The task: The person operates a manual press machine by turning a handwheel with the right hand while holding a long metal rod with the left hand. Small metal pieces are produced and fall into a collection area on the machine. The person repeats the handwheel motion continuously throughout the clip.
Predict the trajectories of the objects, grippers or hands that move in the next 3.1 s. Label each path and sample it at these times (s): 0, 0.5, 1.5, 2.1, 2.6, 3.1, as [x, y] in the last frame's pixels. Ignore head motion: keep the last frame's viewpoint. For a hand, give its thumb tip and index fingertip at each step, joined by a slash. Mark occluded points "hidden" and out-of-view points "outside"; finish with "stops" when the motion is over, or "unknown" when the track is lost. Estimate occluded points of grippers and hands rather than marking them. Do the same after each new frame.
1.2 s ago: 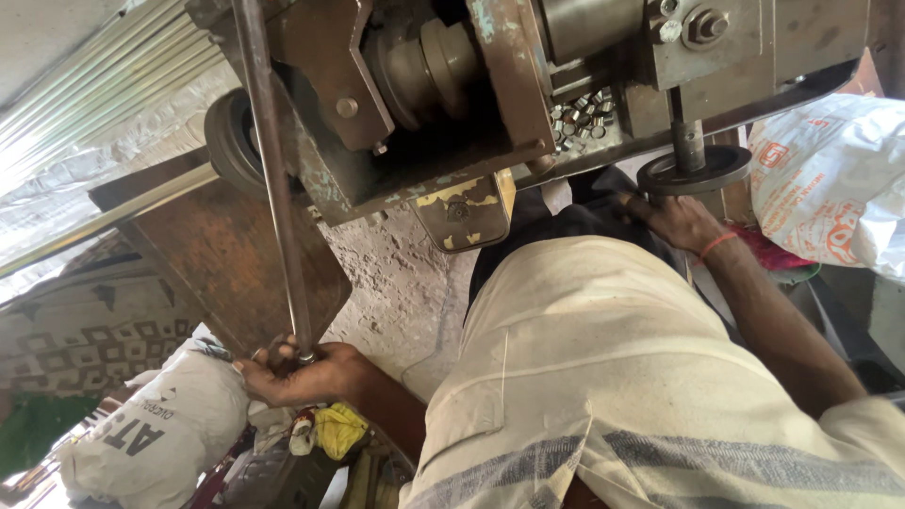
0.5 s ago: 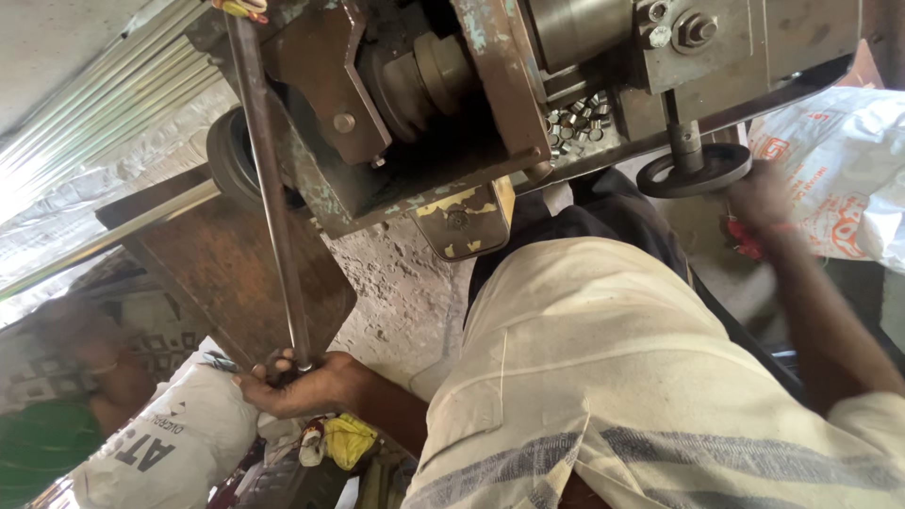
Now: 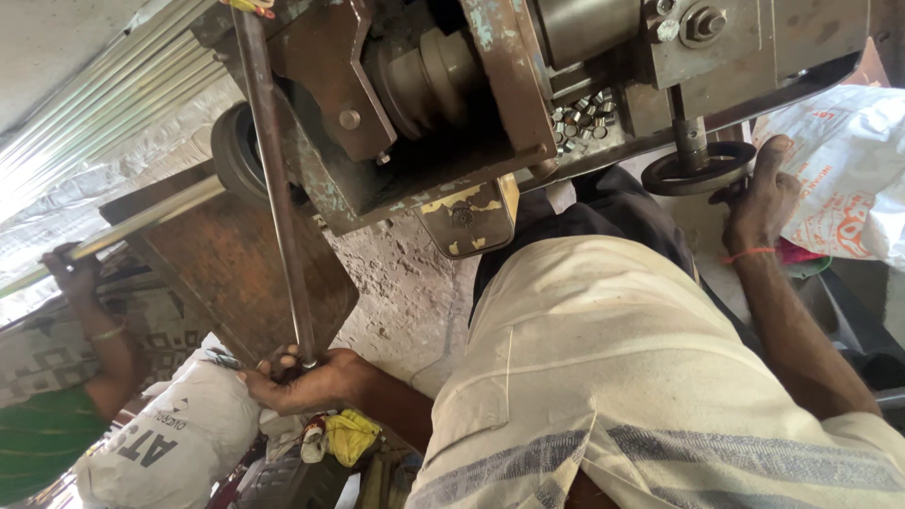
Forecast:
left hand: [242, 378]/[265, 373] [240, 378]/[263, 371] [273, 386]/[268, 369] [234, 381]/[261, 373] stops
right hand: [786, 135]/[728, 156] [795, 129]/[748, 166] [699, 179]/[699, 167] [655, 197]/[656, 202] [792, 134]/[733, 158] [700, 181]/[695, 188]

